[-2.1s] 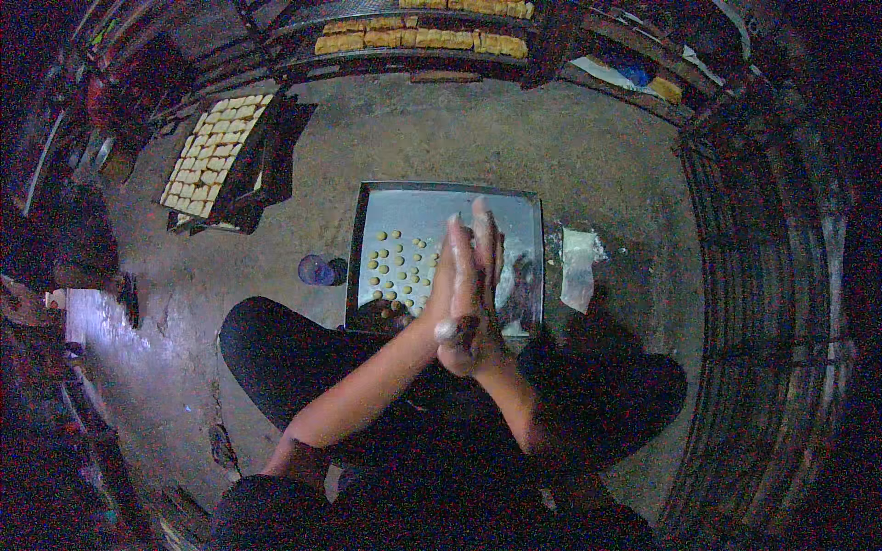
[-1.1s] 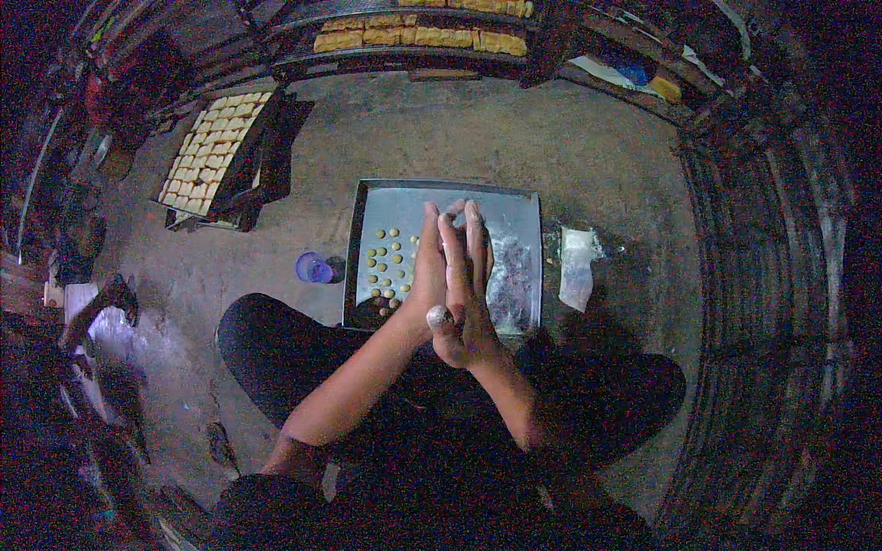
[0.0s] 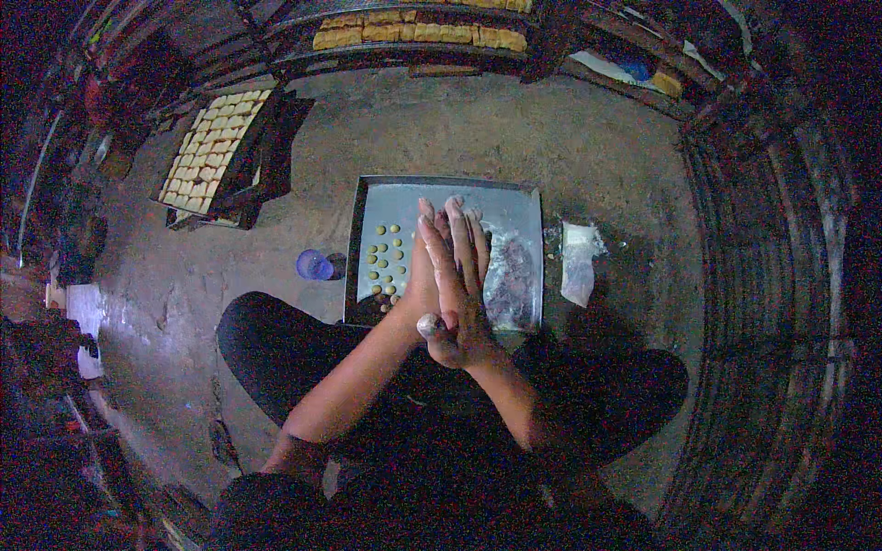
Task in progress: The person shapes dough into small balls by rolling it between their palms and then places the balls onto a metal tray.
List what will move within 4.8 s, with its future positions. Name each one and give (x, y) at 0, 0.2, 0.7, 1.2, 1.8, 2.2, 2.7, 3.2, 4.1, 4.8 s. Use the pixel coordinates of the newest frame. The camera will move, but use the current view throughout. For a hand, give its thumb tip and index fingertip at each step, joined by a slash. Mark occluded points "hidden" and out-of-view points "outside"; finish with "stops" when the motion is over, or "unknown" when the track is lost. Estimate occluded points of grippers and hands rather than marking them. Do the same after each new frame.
left hand: (425, 210)/(458, 200) (457, 235)/(492, 219) (450, 231)/(490, 221) (456, 230)/(486, 209) (454, 222)/(501, 216) (462, 234)/(491, 215) (453, 231)/(485, 214) (432, 213)/(489, 204) (452, 225)/(495, 209) (445, 229)/(489, 209)
right hand: (438, 302)/(440, 215) (479, 270)/(489, 185) (470, 279)/(489, 190) (459, 293)/(485, 193) (487, 263)/(508, 183) (473, 290)/(493, 186) (463, 279)/(489, 182) (458, 279)/(482, 181) (473, 283)/(494, 176) (462, 284)/(484, 191)

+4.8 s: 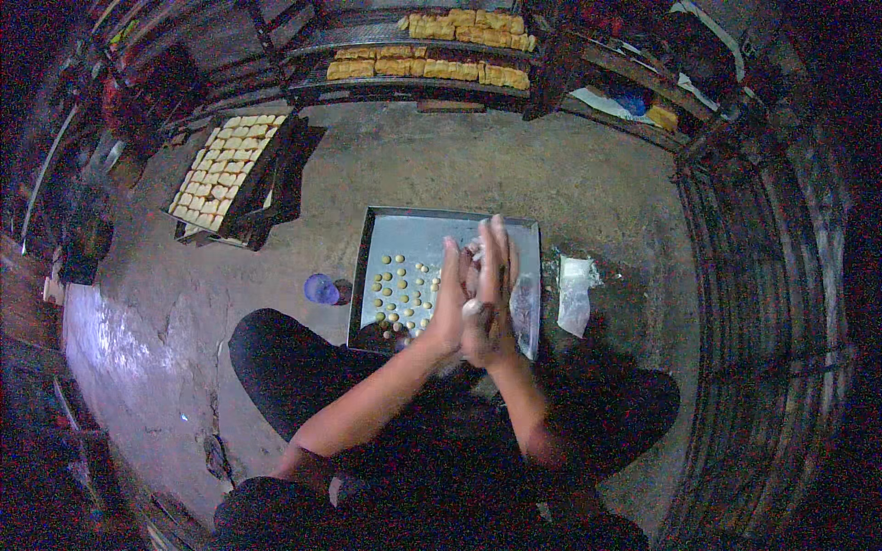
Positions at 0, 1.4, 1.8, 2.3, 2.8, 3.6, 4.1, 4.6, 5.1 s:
left hand: (454, 256)/(494, 240) (473, 271)/(499, 277) (436, 321)/(431, 317) (447, 321)/(440, 312) (454, 276)/(456, 269) (412, 275)/(420, 263) (421, 277)/(419, 268) (420, 269)/(418, 262) (417, 264)/(414, 256)
right hand: (469, 304)/(491, 223) (484, 261)/(526, 208) (545, 237)/(566, 206) (505, 271)/(510, 245) (492, 278)/(497, 255) (485, 277)/(488, 256) (478, 280)/(480, 259) (476, 283)/(478, 262) (484, 285)/(486, 262)

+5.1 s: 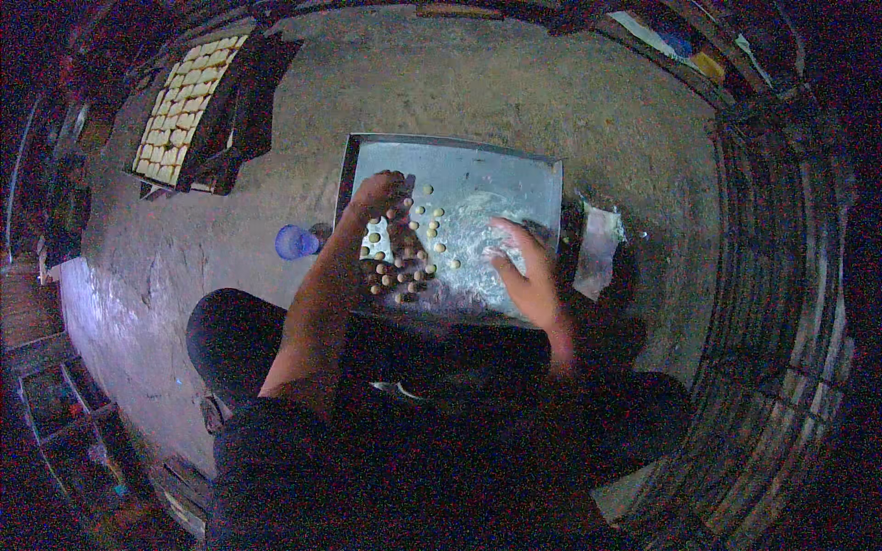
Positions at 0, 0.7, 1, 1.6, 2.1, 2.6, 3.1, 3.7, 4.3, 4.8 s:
left hand: (407, 199)/(402, 189) (376, 202)/(374, 196) (376, 196)/(372, 190) (377, 196)/(375, 192) (373, 203)/(375, 183) (385, 206)/(384, 193) (380, 197)/(380, 190) (400, 205)/(400, 196) (393, 195)/(390, 188) (417, 197)/(428, 187)
right hand: (493, 255)/(497, 223) (547, 308)/(549, 266) (549, 307)/(552, 266) (547, 311)/(551, 269) (551, 312)/(555, 268) (562, 318)/(569, 272) (559, 318)/(565, 273) (557, 318)/(564, 271) (557, 322)/(565, 278) (558, 326)/(565, 282)

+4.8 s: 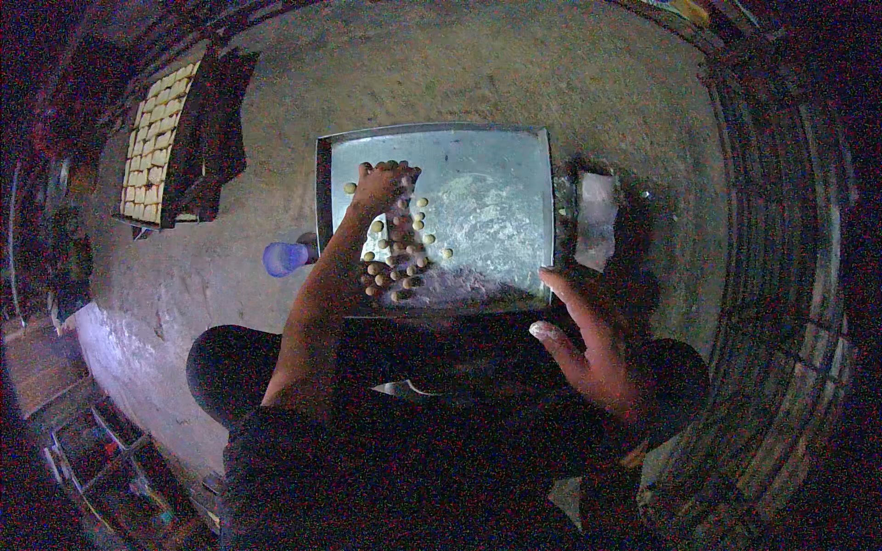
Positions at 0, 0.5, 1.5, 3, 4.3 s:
left hand: (405, 186)/(416, 175) (399, 185)/(403, 179) (352, 189)/(348, 188) (358, 208)/(353, 199) (371, 202)/(364, 195)

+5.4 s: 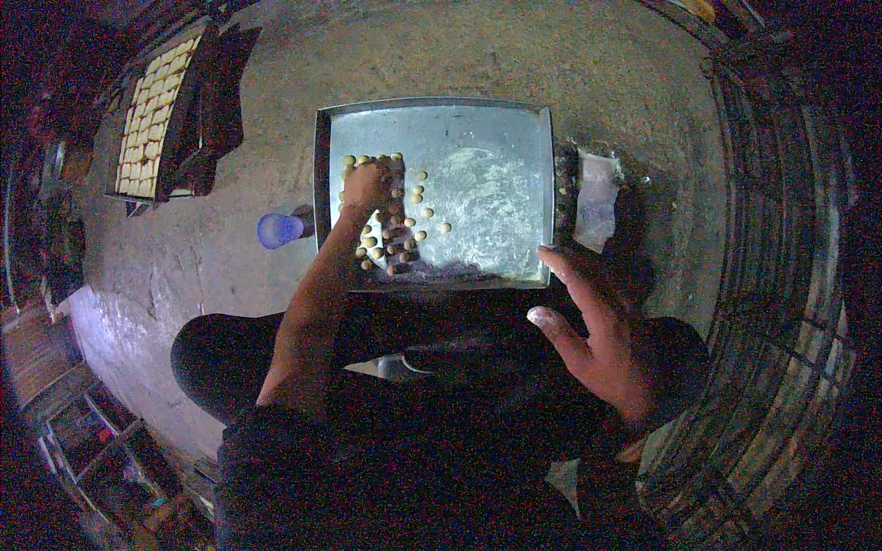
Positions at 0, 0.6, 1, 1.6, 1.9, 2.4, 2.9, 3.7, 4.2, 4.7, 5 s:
left hand: (390, 177)/(387, 171) (386, 181)/(382, 169) (424, 183)/(422, 169) (403, 176)/(398, 164) (377, 172)/(367, 167) (350, 195)/(343, 189) (347, 188)/(342, 182) (386, 201)/(381, 198) (370, 194)/(361, 187) (398, 200)/(396, 191) (390, 197)/(385, 187)
right hand: (545, 314)/(551, 259) (540, 316)/(546, 259) (542, 316)/(548, 261) (541, 324)/(549, 264) (534, 331)/(542, 266) (532, 326)/(536, 270) (534, 306)/(538, 257) (534, 314)/(539, 261) stops

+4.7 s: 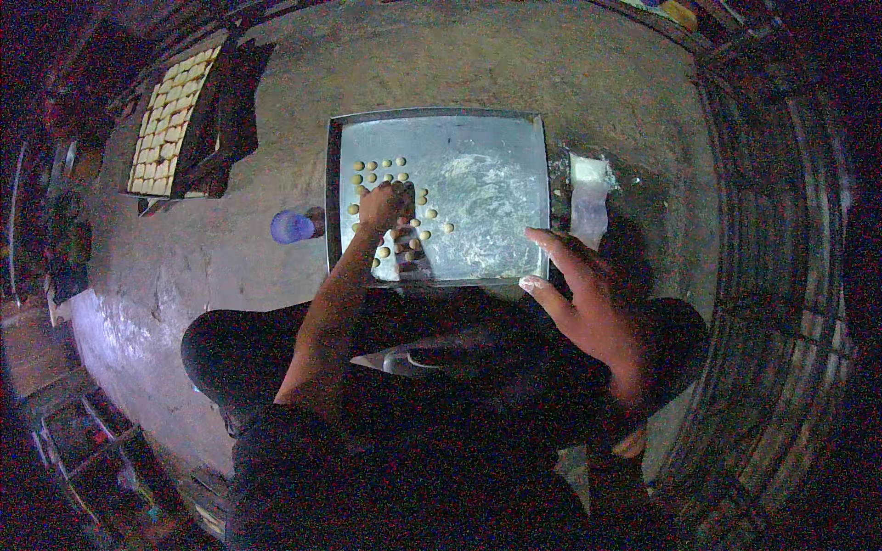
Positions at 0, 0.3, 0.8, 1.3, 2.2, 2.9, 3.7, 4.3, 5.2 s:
left hand: (404, 205)/(402, 197) (396, 203)/(392, 194) (415, 197)/(408, 190) (419, 192)/(414, 184) (378, 213)/(372, 213) (381, 207)/(375, 208) (394, 219)/(388, 213) (392, 216)/(391, 210) (401, 208)/(392, 198)

